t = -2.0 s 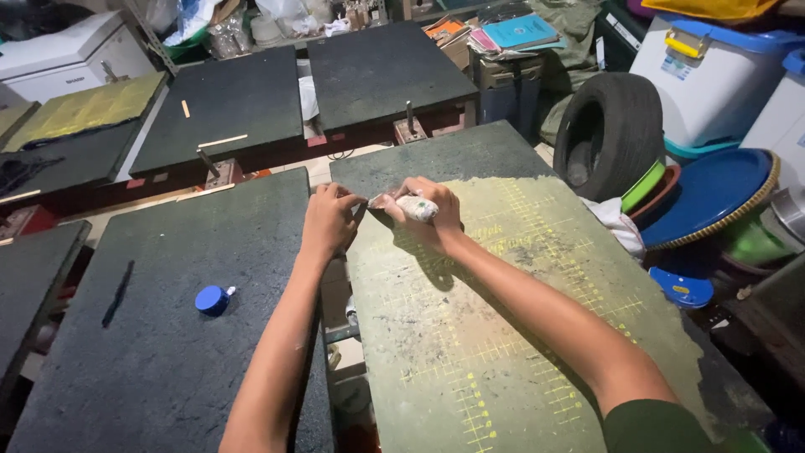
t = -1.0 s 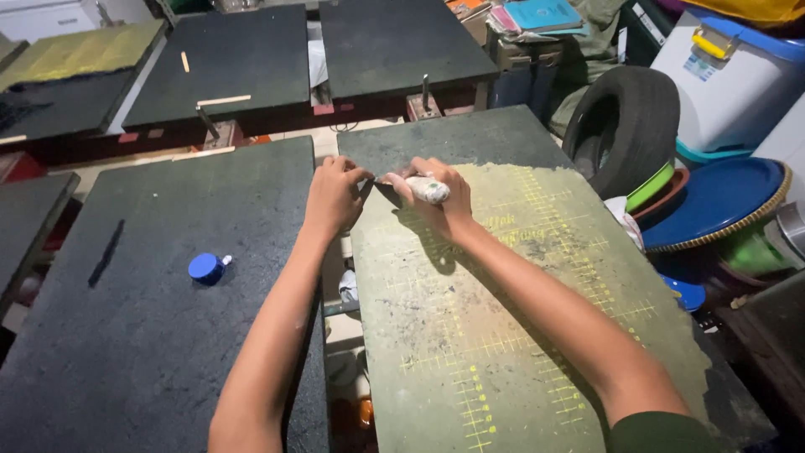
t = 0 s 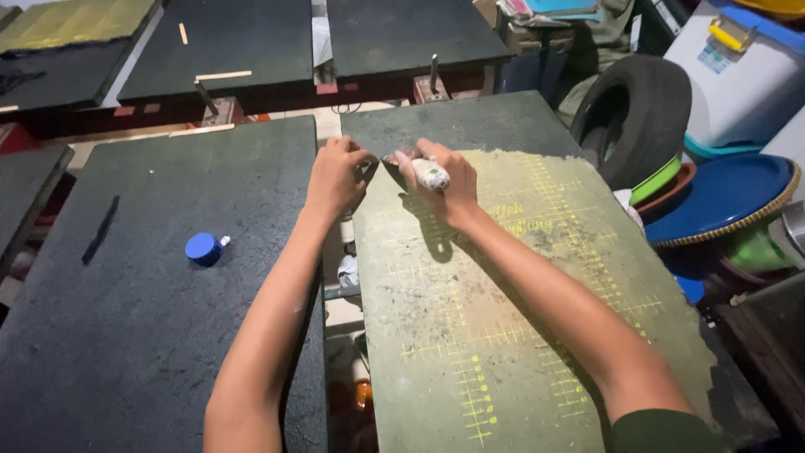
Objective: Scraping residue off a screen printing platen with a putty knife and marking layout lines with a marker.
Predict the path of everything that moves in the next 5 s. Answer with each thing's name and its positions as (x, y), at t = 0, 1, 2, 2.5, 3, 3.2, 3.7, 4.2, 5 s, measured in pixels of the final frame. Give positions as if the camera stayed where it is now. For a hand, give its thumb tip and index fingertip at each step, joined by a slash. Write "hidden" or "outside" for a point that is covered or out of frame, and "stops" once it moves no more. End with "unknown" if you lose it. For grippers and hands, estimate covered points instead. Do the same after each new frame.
putty knife with a whitish paint-crusted handle: (420, 169) (442, 158) (427, 154) (431, 150) (423, 143) (426, 145) (428, 131) (420, 102) (414, 120)
left hand: (368, 169)/(372, 163) (372, 164)/(372, 143) (362, 162)/(365, 137) (356, 163)/(363, 139) (356, 158)/(364, 142) (363, 165)/(363, 146) (449, 113)/(455, 116) (439, 76)/(424, 115) (439, 94)/(431, 131)
right hand: (397, 156)/(415, 165) (419, 136)/(433, 160) (405, 145)/(427, 166) (404, 135)/(425, 160) (395, 134)/(428, 164) (394, 137)/(431, 162) (410, 137)/(420, 143) (404, 126)/(400, 108) (406, 126)/(414, 140)

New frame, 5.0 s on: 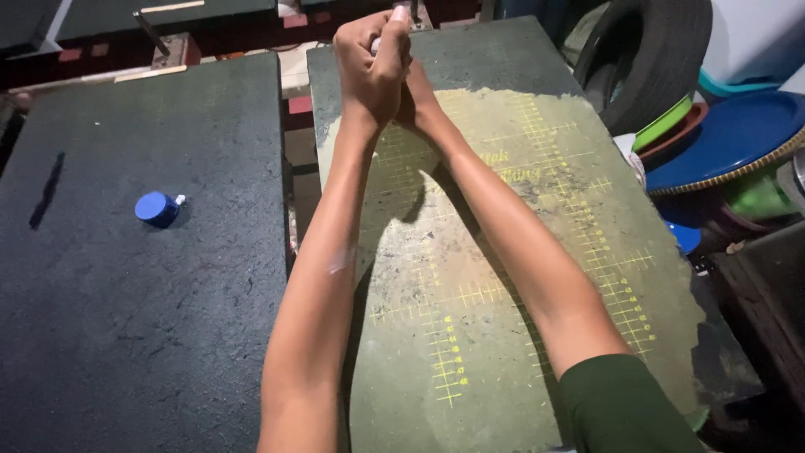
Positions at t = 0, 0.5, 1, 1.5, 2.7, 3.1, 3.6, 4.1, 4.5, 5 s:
putty knife with a whitish paint-crusted handle: (379, 53) (376, 52) (393, 34) (373, 37) (371, 40) (370, 36) (375, 23) outside outside outside
left hand: (398, 15)/(393, 64) (399, 12)/(393, 63) outside/(417, 36) outside/(384, 24) outside/(387, 31) outside/(381, 24) outside/(393, 0) outside outside outside
right hand: (377, 62)/(386, 79) (369, 59)/(381, 73) (365, 57)/(364, 56) (371, 64)/(385, 81) (396, 103)/(386, 80) (395, 95)/(398, 91) (418, 80)/(406, 71) (402, 91)/(398, 96) (421, 88)/(408, 97) (404, 92)/(411, 96)

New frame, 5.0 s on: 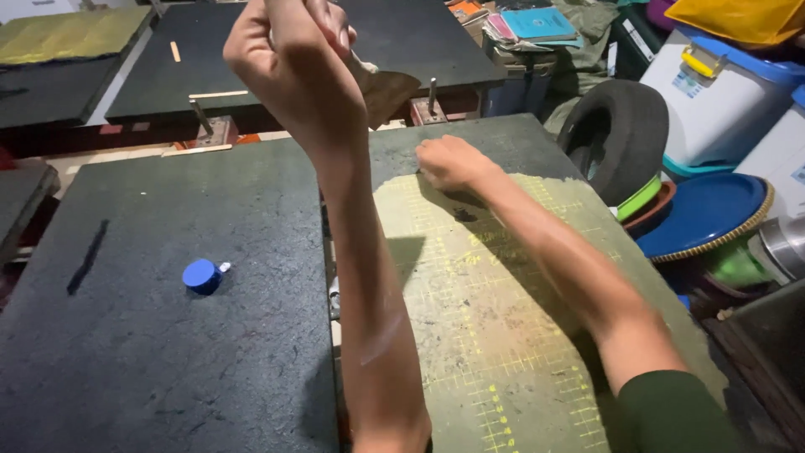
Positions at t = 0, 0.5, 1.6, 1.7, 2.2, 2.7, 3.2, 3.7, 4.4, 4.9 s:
putty knife with a whitish paint-crusted handle: (361, 78) (401, 45) (428, 54) (426, 55) (385, 63) (402, 51) (507, 74) (605, 94) (613, 94) (602, 98)
left hand: outside/(326, 57) outside/(357, 33) outside/(371, 44) outside/(374, 40) outside/(319, 24) outside/(369, 26) outside/(504, 53) (434, 160)/(427, 158) (410, 162)/(407, 174) (409, 187)/(399, 175)
right hand: (429, 167)/(435, 170) (430, 167)/(429, 162) (438, 169)/(435, 171) (438, 170)/(436, 172) (435, 170)/(444, 171) (427, 146)/(435, 151) (476, 103)/(477, 66) (563, 107)/(595, 100) (568, 117)/(613, 108) (564, 117)/(603, 115)

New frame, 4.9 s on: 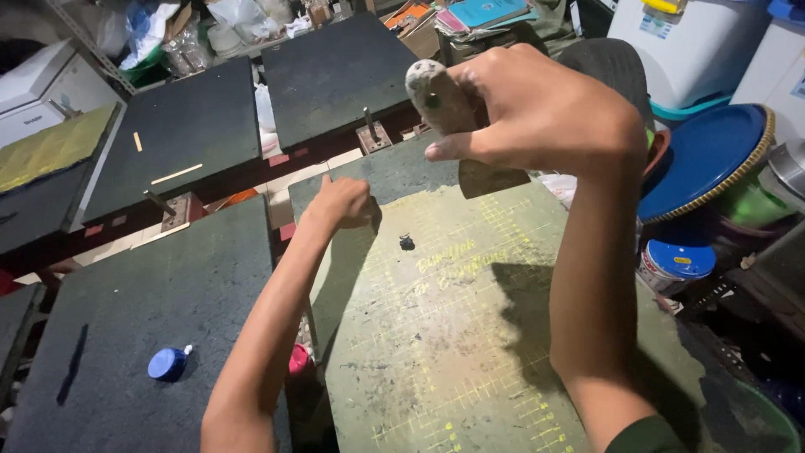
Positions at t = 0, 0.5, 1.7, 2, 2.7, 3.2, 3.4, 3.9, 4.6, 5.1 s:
putty knife with a whitish paint-crusted handle: (460, 123) (477, 116) (453, 127) (453, 127) (454, 127) (457, 126) (459, 125) (454, 129) (447, 134) (437, 138)
left hand: (366, 219)/(350, 211) (362, 215)/(356, 208) (372, 201)/(366, 203) (370, 201)/(362, 206) (365, 207)/(358, 207) (364, 205)/(361, 208) (362, 207)/(360, 209) (362, 198)/(361, 208) (370, 202)/(367, 205) (361, 202)/(356, 217)
right hand: (428, 151)/(468, 138) (444, 140)/(485, 128) (425, 155)/(461, 138) (423, 154)/(464, 139) (428, 156)/(470, 140) (426, 157)/(453, 139) (432, 155)/(472, 135) (423, 160)/(471, 139) (421, 164)/(464, 146) (423, 169)/(454, 150)

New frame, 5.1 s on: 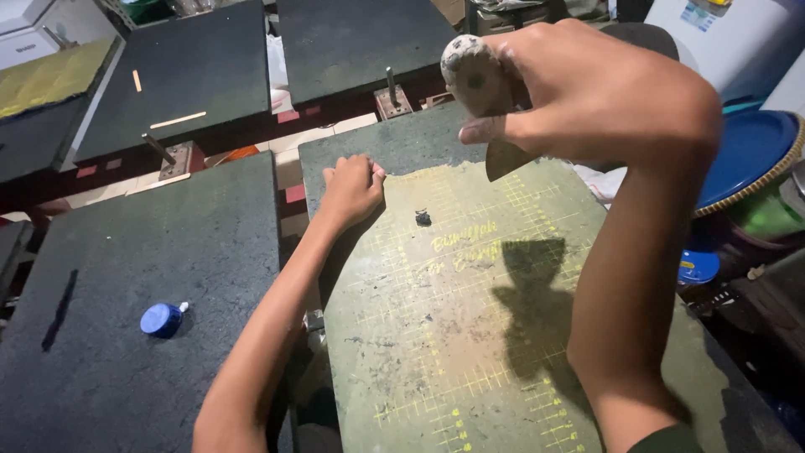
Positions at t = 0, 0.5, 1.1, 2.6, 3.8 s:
left hand: (376, 172)/(369, 188) (364, 181)/(365, 187) (351, 187)/(349, 188) (358, 174)/(349, 175) (367, 185)/(354, 174)

